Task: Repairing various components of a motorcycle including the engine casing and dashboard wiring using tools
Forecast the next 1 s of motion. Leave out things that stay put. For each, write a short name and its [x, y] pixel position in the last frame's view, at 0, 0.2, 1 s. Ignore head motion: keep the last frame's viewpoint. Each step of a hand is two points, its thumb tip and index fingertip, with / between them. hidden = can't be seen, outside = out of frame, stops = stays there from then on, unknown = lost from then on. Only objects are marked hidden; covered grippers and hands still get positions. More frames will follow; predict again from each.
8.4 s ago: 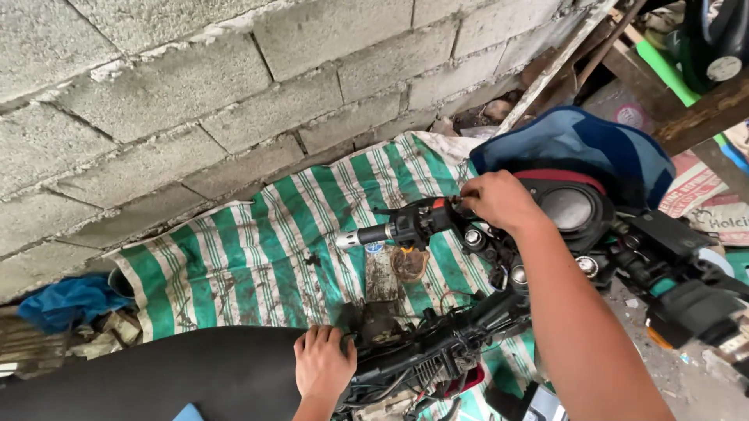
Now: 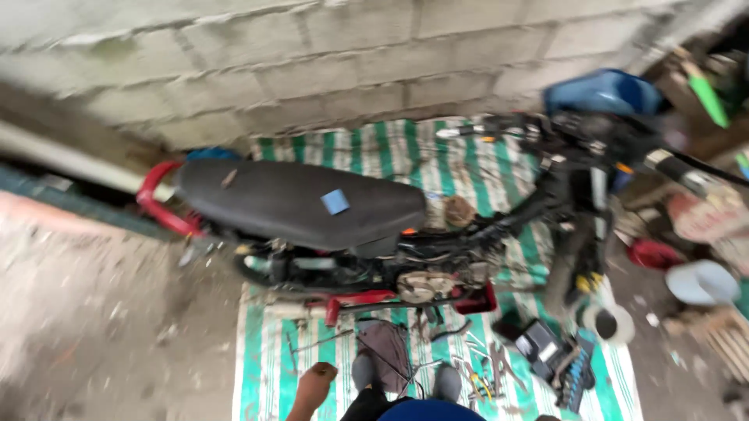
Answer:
left hand: [338, 367]/[338, 368] [328, 394]/[328, 394] outside

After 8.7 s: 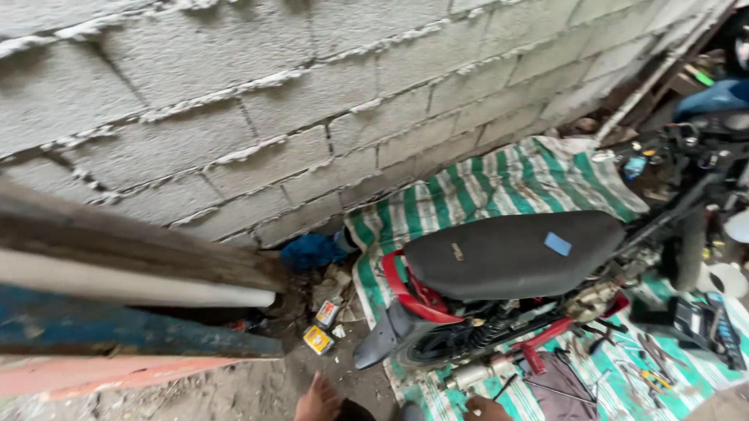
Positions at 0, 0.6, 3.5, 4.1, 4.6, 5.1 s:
left hand: [354, 406]/[325, 353] [440, 294]/[473, 297] [604, 127]/[606, 130] [644, 140]/[645, 146] [650, 140]/[649, 149] [651, 136]/[653, 142]
right hand: [465, 414]/[467, 407] [431, 323]/[438, 280] unknown

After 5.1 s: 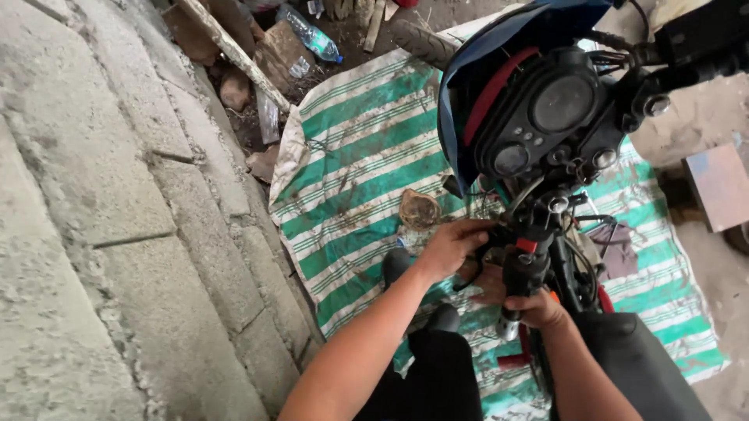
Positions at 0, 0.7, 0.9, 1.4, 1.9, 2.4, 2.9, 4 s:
black clutch lever: [477, 260] [488, 275] [490, 265] [489, 268] [483, 264] stops
left hand: [493, 234]/[497, 224] [488, 242]/[490, 226] [488, 243]/[488, 227] [489, 220]/[495, 208] [498, 211]/[505, 207] [497, 208]/[508, 206] [500, 214]/[509, 219] [491, 221]/[496, 202]
right hand: [503, 308]/[484, 267] [493, 300]/[491, 287] [503, 300]/[490, 287] [494, 295]/[497, 281] [498, 299]/[489, 276] [497, 297]/[488, 279] [502, 299]/[491, 280] [501, 297]/[496, 288]

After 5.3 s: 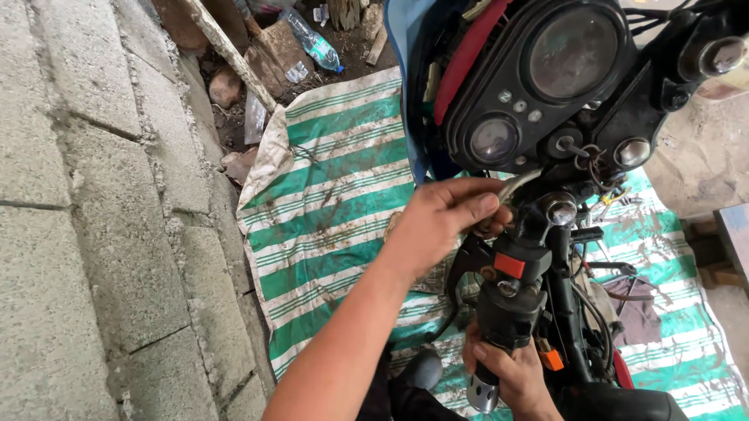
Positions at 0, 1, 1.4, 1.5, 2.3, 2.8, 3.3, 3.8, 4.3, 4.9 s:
motorcycle handlebar with dashboard: [569, 144] [568, 131] [568, 135] [571, 139] [564, 149] [573, 142] [574, 145] [571, 136] [563, 137] [573, 167]
clutch cable with curved metal end: [515, 185] [495, 213] [500, 211] [501, 209] [493, 221] [497, 213] [497, 211] [497, 205] [508, 206] [522, 232]
left hand: [494, 201]/[508, 189] [479, 235]/[492, 225] [475, 232]/[490, 228] [475, 227]/[491, 223] [471, 227]/[493, 231] [483, 243]/[492, 234] [474, 230]/[492, 230] [461, 239]/[476, 227] [468, 254]/[466, 247] [472, 267]/[468, 254]
right hand: [476, 343]/[467, 327] [496, 202]/[504, 207] [555, 203]/[499, 180] [553, 192]/[500, 176] [536, 219]/[491, 196] [508, 209]/[494, 199] [503, 201]/[494, 198] [508, 192]/[497, 190] [514, 192]/[505, 190] [542, 220]/[536, 219]

